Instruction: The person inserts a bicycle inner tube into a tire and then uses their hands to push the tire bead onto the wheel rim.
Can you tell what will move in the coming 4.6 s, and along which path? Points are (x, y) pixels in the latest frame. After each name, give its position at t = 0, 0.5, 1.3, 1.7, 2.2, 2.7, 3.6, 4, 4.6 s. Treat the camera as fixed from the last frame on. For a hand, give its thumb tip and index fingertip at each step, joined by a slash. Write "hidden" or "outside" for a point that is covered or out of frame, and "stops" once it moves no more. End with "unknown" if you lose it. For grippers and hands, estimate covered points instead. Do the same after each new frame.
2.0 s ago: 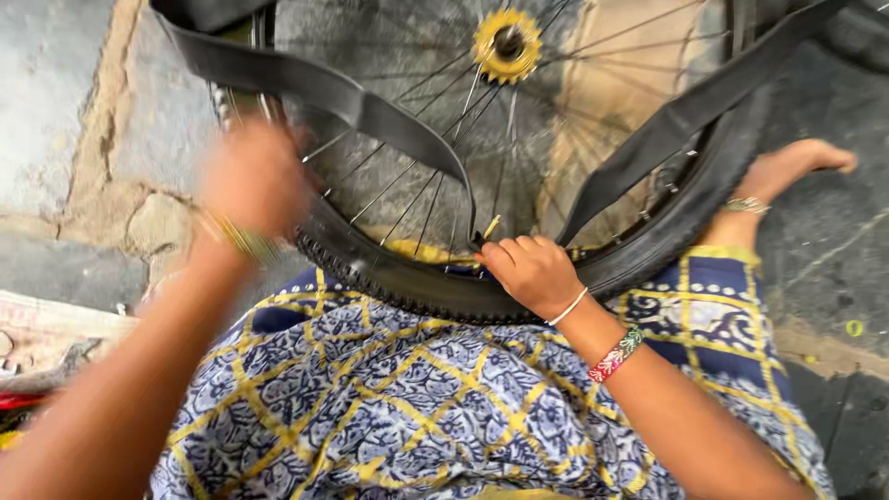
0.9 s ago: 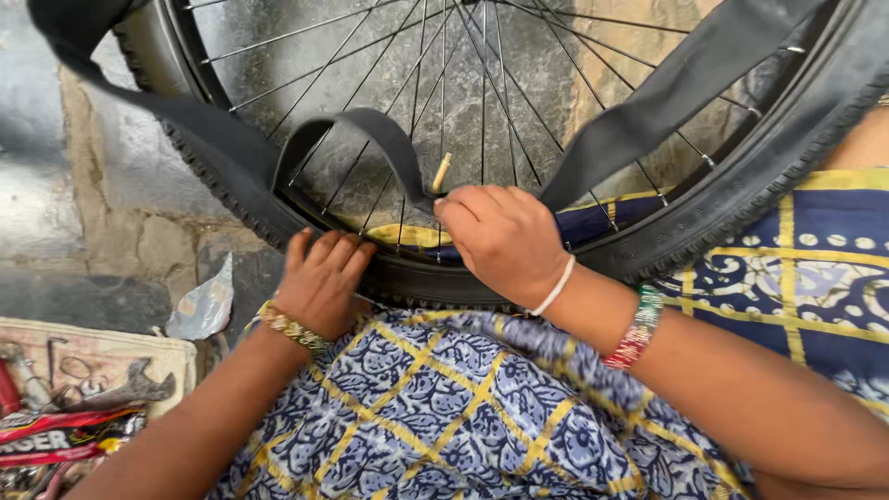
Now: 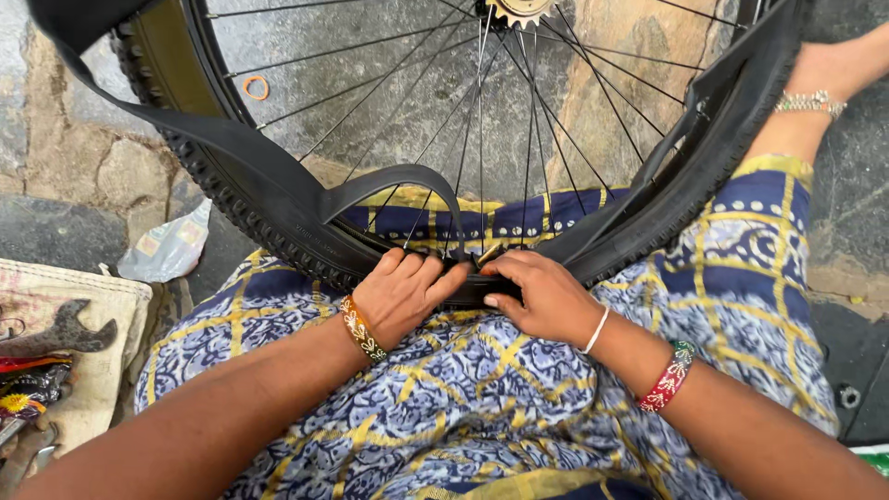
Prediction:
spoked bicycle wheel with black knobby tire: (493, 83) (479, 94) (465, 123) (449, 129) (431, 134) (437, 137) stops
flat black inner tube with brass valve: (340, 197) (327, 220) (327, 240) (328, 230) (318, 235) (311, 242) (312, 231) (293, 208) (279, 212)
left hand: (431, 293)/(460, 267) (441, 300)/(454, 283) (436, 346)/(441, 327) (435, 346)/(442, 332) (433, 338)/(437, 332) (440, 288)/(446, 276) (442, 295)/(421, 287) (340, 294)/(367, 279) (416, 293)/(350, 299)
right hand: (493, 297)/(490, 275) (502, 304)/(490, 279) (506, 332)/(488, 320) (492, 326)/(469, 310) (482, 317)/(466, 307) (484, 319)/(463, 307) (480, 318)/(471, 302) (486, 315)/(474, 299) (490, 312)/(475, 299)

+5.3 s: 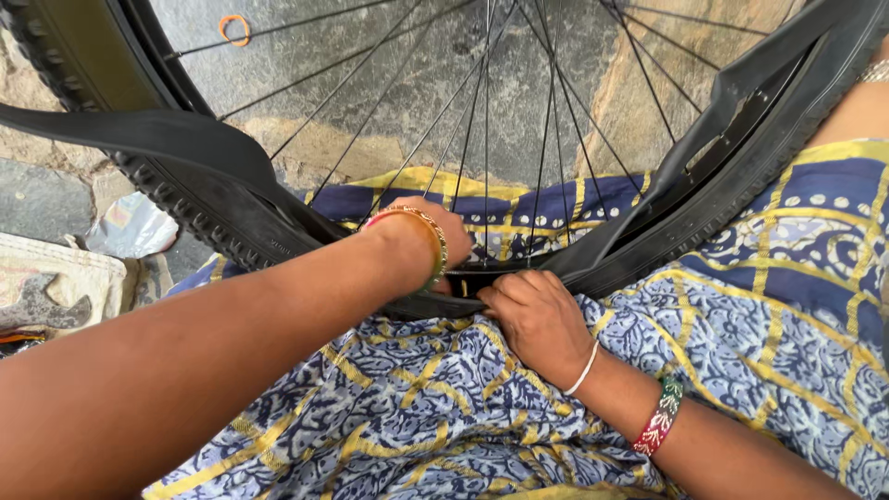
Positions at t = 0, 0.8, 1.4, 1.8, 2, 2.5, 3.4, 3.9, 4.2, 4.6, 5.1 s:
spoked bicycle wheel with black knobby tire: (472, 97) (476, 93) (470, 99) (469, 98) (471, 101) (455, 108) (461, 104) (465, 102) (456, 103) (469, 107) (464, 103)
left hand: (434, 283)/(433, 256) (434, 297)/(437, 269) (446, 327)/(432, 305) (426, 328)/(442, 307) (421, 328)/(434, 309) (427, 325)/(436, 311) (427, 329)/(438, 308) (423, 322)/(434, 307) (448, 278)/(458, 267) (449, 280)/(449, 265) (428, 286)/(436, 272)
right hand: (487, 314)/(481, 294) (482, 322)/(478, 302) (516, 338)/(494, 313) (508, 345)/(482, 319) (510, 345)/(473, 310) (511, 344)/(467, 310) (473, 327)/(457, 315) (475, 355)/(455, 310) (484, 327)/(460, 307) (487, 324)/(464, 312) (476, 334)/(470, 309)

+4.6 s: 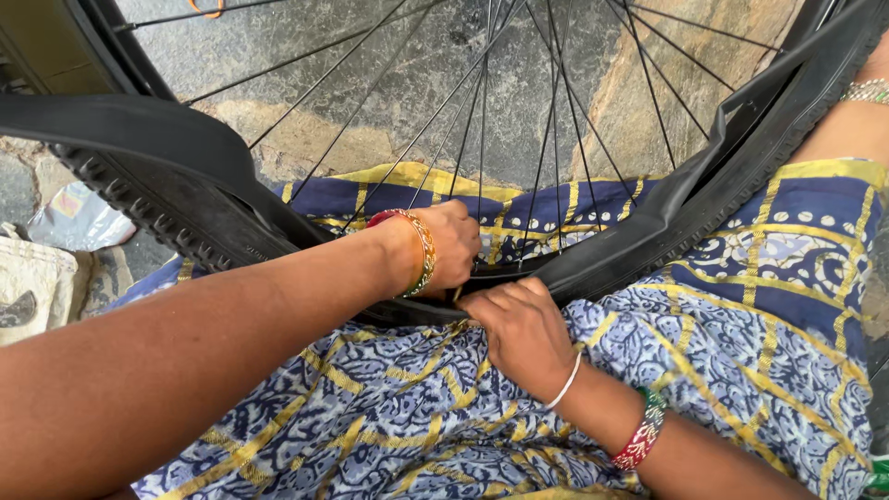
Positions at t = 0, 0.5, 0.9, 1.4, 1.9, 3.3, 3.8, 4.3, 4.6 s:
spoked bicycle wheel with black knobby tire: (465, 97) (460, 93) (460, 88) (470, 84) (465, 89) outside outside outside outside
flat black inner tube with brass valve: (242, 167) (246, 161) (249, 171) (263, 166) (264, 173) (265, 66) (271, 97) (279, 108) (268, 115)
left hand: (447, 273)/(446, 259) (426, 281)/(433, 266) (432, 280)/(434, 270) (443, 276)/(446, 266) (435, 280)/(442, 267) (444, 242)/(440, 232) (441, 260)/(443, 252) (449, 270)/(439, 257) (471, 299)/(452, 259)
right hand: (489, 316)/(466, 304) (479, 326)/(472, 301) (478, 339)/(461, 294) (488, 349)/(475, 313) (488, 334)/(465, 304) (486, 280)/(486, 261) (477, 306)/(491, 280) (487, 298)/(493, 277) (501, 256)/(502, 252)

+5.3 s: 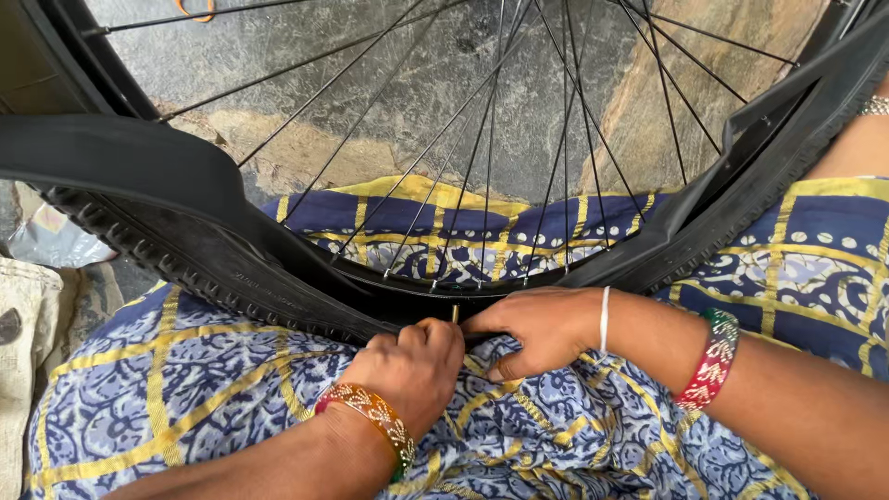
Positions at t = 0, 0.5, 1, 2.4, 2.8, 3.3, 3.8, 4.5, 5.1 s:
spoked bicycle wheel with black knobby tire: (472, 111) (472, 107) (461, 108) (464, 100) (478, 105) (475, 108) (487, 143) (484, 184) (471, 148)
flat black inner tube with brass valve: (228, 187) (241, 176) (226, 185) (230, 171) (249, 172) (243, 170) (230, 161) (228, 188) (236, 182)
left hand: (431, 368)/(432, 329) (438, 373)/(445, 315) (416, 313)/(438, 295) (455, 332)/(452, 319) (432, 321)/(440, 305) (441, 289)/(451, 270) (439, 301)/(444, 277) (428, 313)/(441, 294) (427, 303)/(442, 285)
right hand: (495, 384)/(461, 339) (504, 366)/(461, 326) (502, 333)/(469, 317) (494, 335)/(479, 316) (502, 350)/(492, 327) (491, 358)/(482, 326) (474, 368)/(456, 322) (488, 365)/(470, 331) (490, 340)/(468, 326)

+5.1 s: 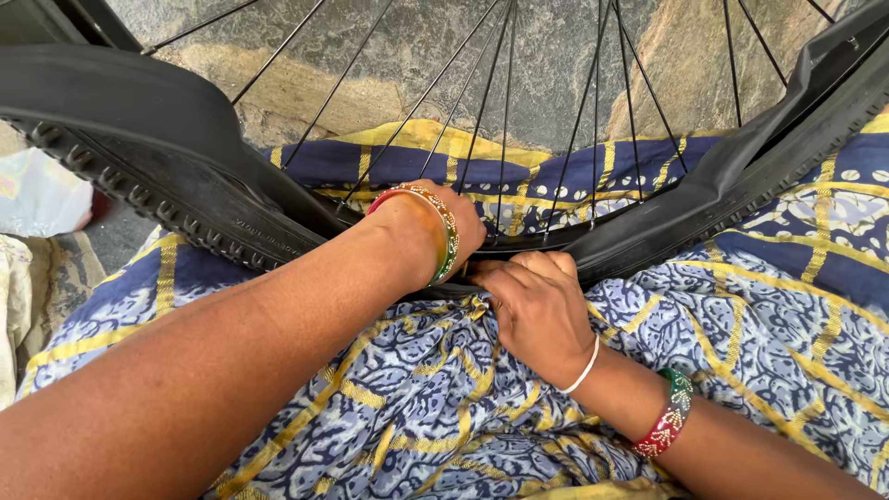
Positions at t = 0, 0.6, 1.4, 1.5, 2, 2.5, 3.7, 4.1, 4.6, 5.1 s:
spoked bicycle wheel with black knobby tire: (479, 83) (487, 71) (486, 56) (479, 58) (473, 48) (483, 43) (477, 28) (480, 32) (469, 40) (471, 24)
flat black inner tube with brass valve: (219, 125) (232, 134) (229, 132) (223, 134) (231, 128) (237, 129) (231, 108) (219, 115) (218, 119) (223, 111)
left hand: (434, 259)/(450, 240) (442, 280)/(442, 248) (441, 281)/(448, 242) (434, 273)/(448, 241) (449, 283)/(462, 235) (455, 292)/(428, 270) (445, 291)/(447, 281) (442, 292)/(454, 278) (437, 270)/(434, 232) (437, 271)/(441, 237)
right hand: (502, 296)/(479, 281) (501, 305)/(480, 284) (504, 324)/(461, 281) (495, 323)/(456, 279) (507, 325)/(470, 273) (504, 323)/(467, 278) (513, 318)/(476, 280) (513, 312)/(485, 276) (495, 303)/(477, 267) (510, 306)/(489, 282)

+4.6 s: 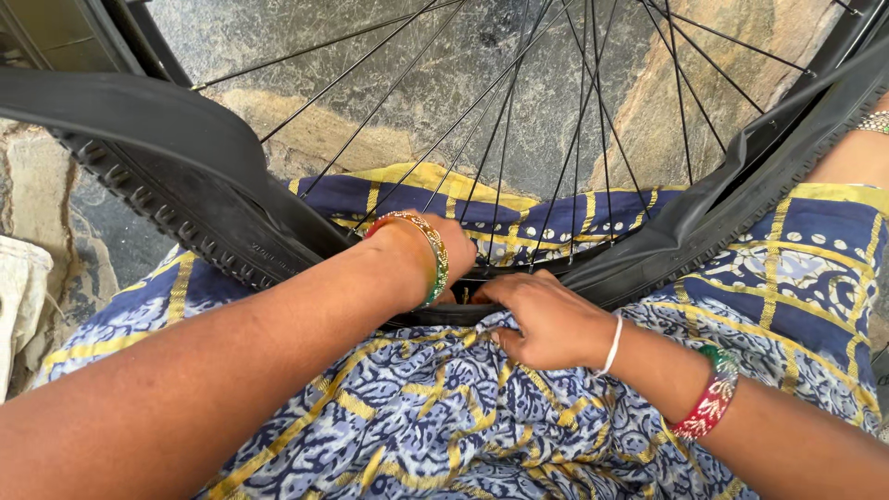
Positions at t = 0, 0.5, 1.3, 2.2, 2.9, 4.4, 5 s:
spoked bicycle wheel with black knobby tire: (486, 97) (488, 83) (492, 75) (466, 90) (470, 95) (478, 105) (484, 106)
flat black inner tube with brass valve: (247, 156) (252, 148) (244, 146) (221, 166) (221, 167) (226, 162) (237, 160)
left hand: (446, 306)/(442, 269) (445, 306)/(449, 273) (444, 307)/(446, 286) (466, 356)/(466, 311) (465, 365)/(466, 308) (433, 356)/(426, 339) (474, 396)/(442, 330)
right hand: (499, 340)/(482, 304) (514, 343)/(493, 318) (522, 344)/(488, 310) (514, 309)/(500, 314) (503, 309)/(494, 313) (523, 358)/(460, 334) (531, 353)/(466, 324)

